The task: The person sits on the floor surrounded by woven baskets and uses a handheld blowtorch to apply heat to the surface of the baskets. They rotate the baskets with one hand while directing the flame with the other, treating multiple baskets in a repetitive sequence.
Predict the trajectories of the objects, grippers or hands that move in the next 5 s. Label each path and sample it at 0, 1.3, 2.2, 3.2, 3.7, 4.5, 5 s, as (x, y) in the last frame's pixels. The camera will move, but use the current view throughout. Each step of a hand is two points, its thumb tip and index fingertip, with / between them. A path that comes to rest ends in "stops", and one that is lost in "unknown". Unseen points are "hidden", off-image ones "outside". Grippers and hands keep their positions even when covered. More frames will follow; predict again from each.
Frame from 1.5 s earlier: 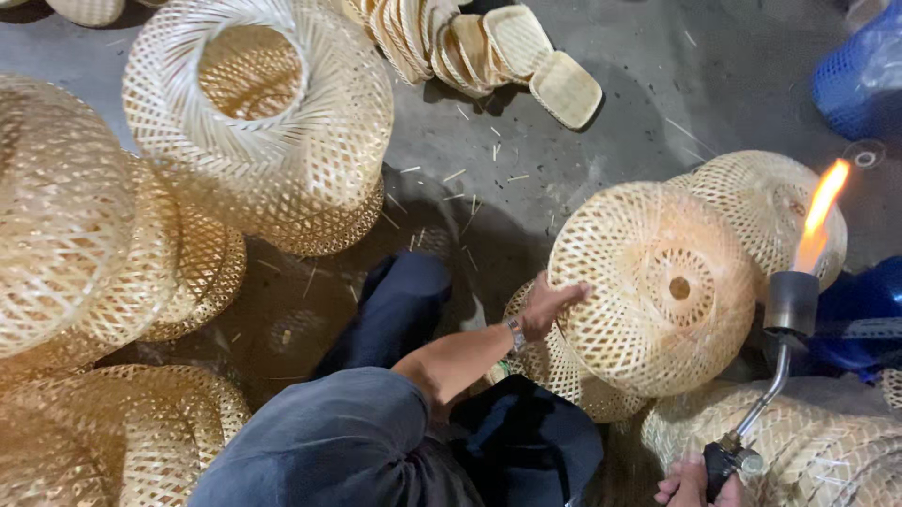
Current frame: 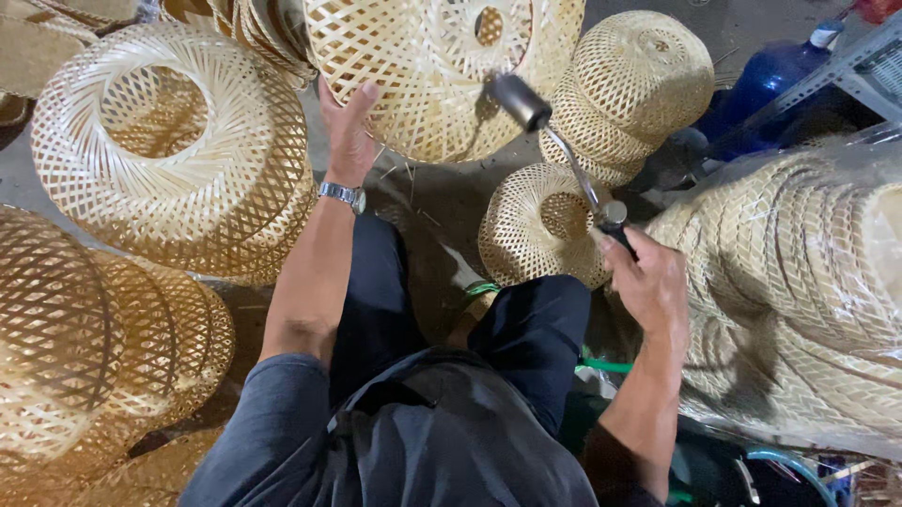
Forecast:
woven bamboo basket: (444, 56) (439, 79) (411, 61) (411, 58) (429, 63) (459, 85) (467, 100)
gas blowtorch with green hose: (575, 166) (619, 68) (657, 120) (575, 149) (578, 123) (638, 80) (662, 77)
left hand: (370, 90)/(339, 53) (378, 126)/(345, 71) (323, 107)/(325, 83) (352, 86)/(328, 64) (382, 104)/(330, 63) (428, 142)/(368, 74) (422, 160)/(363, 76)
right hand: (603, 240)/(600, 236) (651, 139)/(658, 166) (680, 182)/(678, 208) (611, 215)/(614, 232) (614, 190)/(613, 183) (668, 142)/(684, 169) (705, 140)/(723, 180)

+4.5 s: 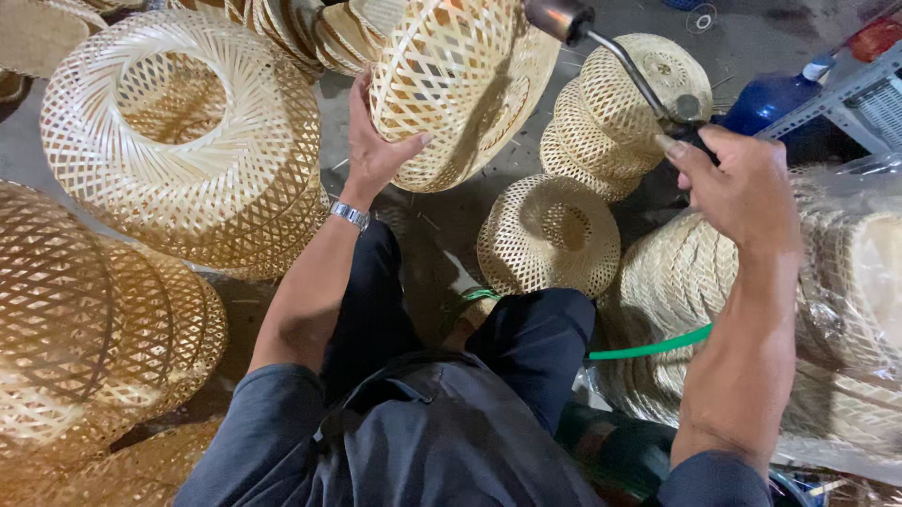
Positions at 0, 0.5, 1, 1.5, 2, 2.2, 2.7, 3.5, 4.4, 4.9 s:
woven bamboo basket: (462, 82) (469, 96) (458, 92) (545, 165) (539, 218) (532, 221) (502, 160) (465, 77) (541, 174) (538, 188)
gas blowtorch with green hose: (641, 82) (663, 80) (696, 121) (648, 148) (612, 169) (610, 172) (646, 170) (623, 170) (696, 180) (680, 188)
left hand: (430, 137)/(372, 67) (423, 155)/(366, 68) (356, 124)/(335, 104) (400, 176)/(425, 164) (509, 230)/(506, 208) (486, 218)/(490, 229) (444, 165)/(447, 173) (487, 118)/(454, 92) (539, 254)/(511, 207) (542, 265)/(516, 203)
right hand: (669, 143)/(682, 171) (704, 142)/(720, 182) (714, 190)/(707, 199) (651, 187)/(636, 178) (615, 220)/(612, 228) (609, 220)/(605, 229) (643, 224)/(629, 234) (632, 249)/(623, 265) (665, 236)/(652, 243) (648, 240)/(635, 248)

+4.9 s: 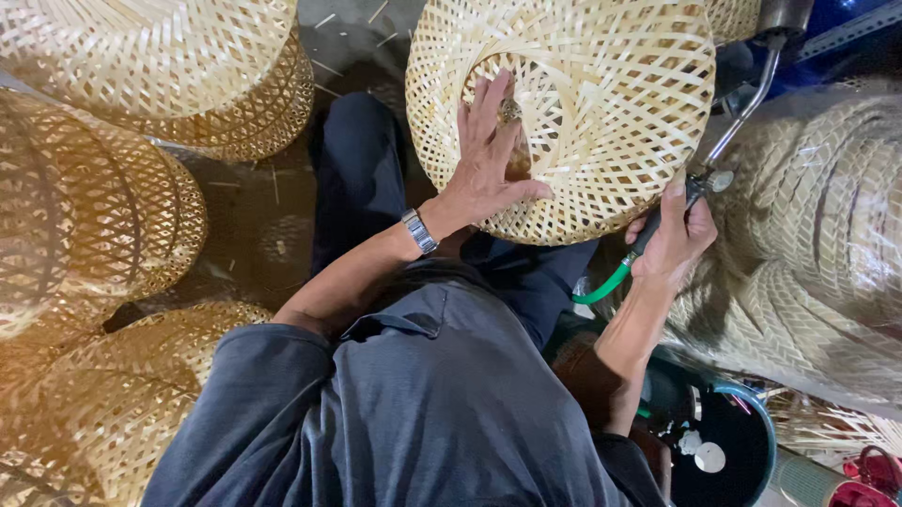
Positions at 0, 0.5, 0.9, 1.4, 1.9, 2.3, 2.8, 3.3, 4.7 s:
woven bamboo basket: (560, 99) (567, 77) outside outside outside outside outside outside outside
gas blowtorch with green hose: (740, 120) (743, 107) (773, 101) (650, 74) (655, 56) (711, 48) (736, 6) outside outside
left hand: (548, 198)/(529, 117) (581, 147)/(526, 81) (545, 76)/outside outside (472, 6)/outside (452, 13)/outside outside outside (508, 1)/outside
right hand: (680, 182)/(660, 188) (664, 180)/(645, 192) (697, 182)/(670, 196) (624, 165)/(616, 175) (635, 155)/(628, 161) (705, 140)/(685, 163) (742, 104)/(734, 138) (791, 70)/(794, 108) outside/(871, 14)

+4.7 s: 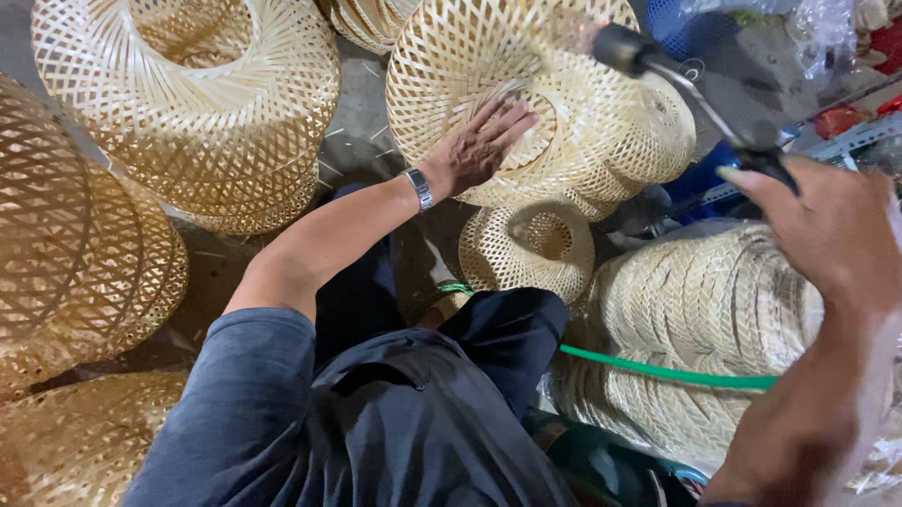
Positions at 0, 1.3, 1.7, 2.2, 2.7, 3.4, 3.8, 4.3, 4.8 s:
woven bamboo basket: (514, 92) (499, 74) (481, 64) (466, 62) (455, 64) (451, 58) (448, 50) (443, 44) (409, 78)
gas blowtorch with green hose: (708, 110) (751, 149) (730, 160) (708, 148) (680, 149) (649, 178) (655, 187) (659, 201) (673, 223)
left hand: (507, 153)/(530, 118) (498, 155)/(466, 89) (491, 111)/(448, 83) (488, 102)/(437, 80) (473, 92)/(450, 81) (421, 57)/(427, 39) (391, 55)/(402, 61) (356, 56)/(430, 80) (337, 55)/(413, 58)
right hand: (738, 178)/(761, 188) (788, 222)/(801, 259) (771, 235)/(777, 267) (744, 222)/(754, 255) (710, 226)/(720, 258) (684, 249)/(692, 270) (681, 257)/(685, 281) (682, 266)/(685, 297) (712, 283)/(698, 288)

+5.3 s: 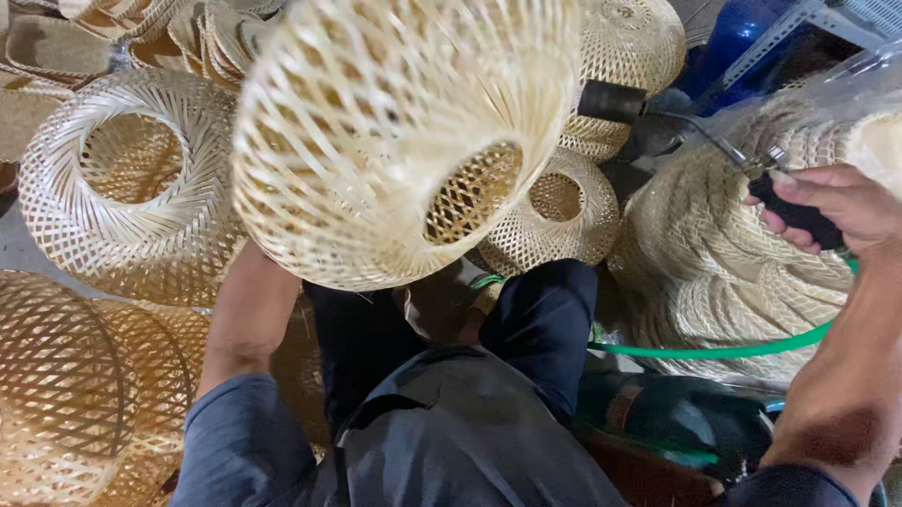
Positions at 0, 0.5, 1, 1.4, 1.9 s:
woven bamboo basket: (404, 130) (468, 165) (457, 115) (437, 100) (431, 96)
gas blowtorch with green hose: (719, 144) (741, 120) (731, 122) (665, 168) (626, 192)
left hand: (283, 102)/(359, 89) (402, 155)/(429, 115) (437, 119)/(411, 99) (425, 91)/(406, 97) (373, 80)/(398, 70)
right hand: (779, 183)/(755, 201) (820, 172)/(792, 189) (801, 171)/(790, 204) (739, 211)/(751, 237) (696, 241)/(698, 260)

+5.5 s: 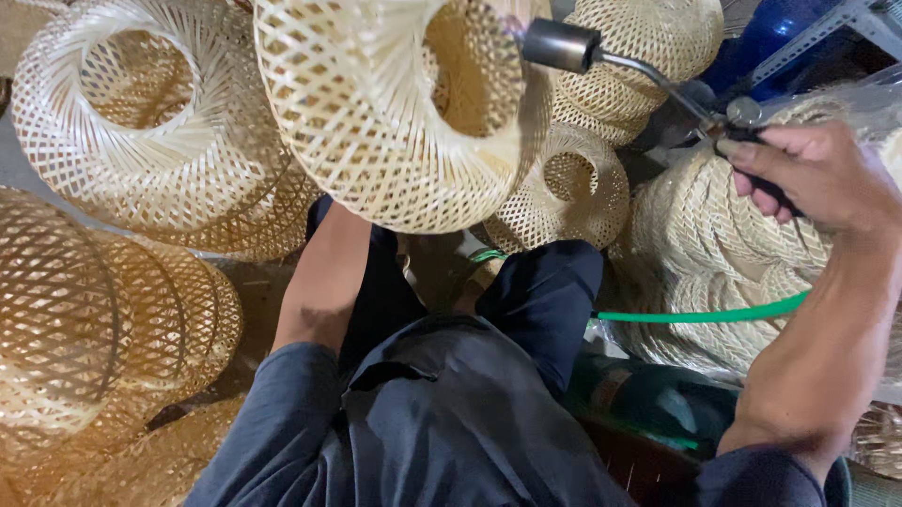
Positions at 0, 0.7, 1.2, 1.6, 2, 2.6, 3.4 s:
woven bamboo basket: hidden (436, 87) (410, 81) (422, 105) (465, 104) (449, 65) (493, 51)
gas blowtorch with green hose: (671, 87) (630, 124) (660, 154) (700, 93) (729, 17) (677, 154) outside
right hand: (736, 150)/(738, 180) (711, 183)/(707, 198) (724, 199)/(728, 227) (756, 142)/(757, 174) (791, 78)/(790, 116) (753, 202)/(764, 228) (825, 77)/(819, 118)

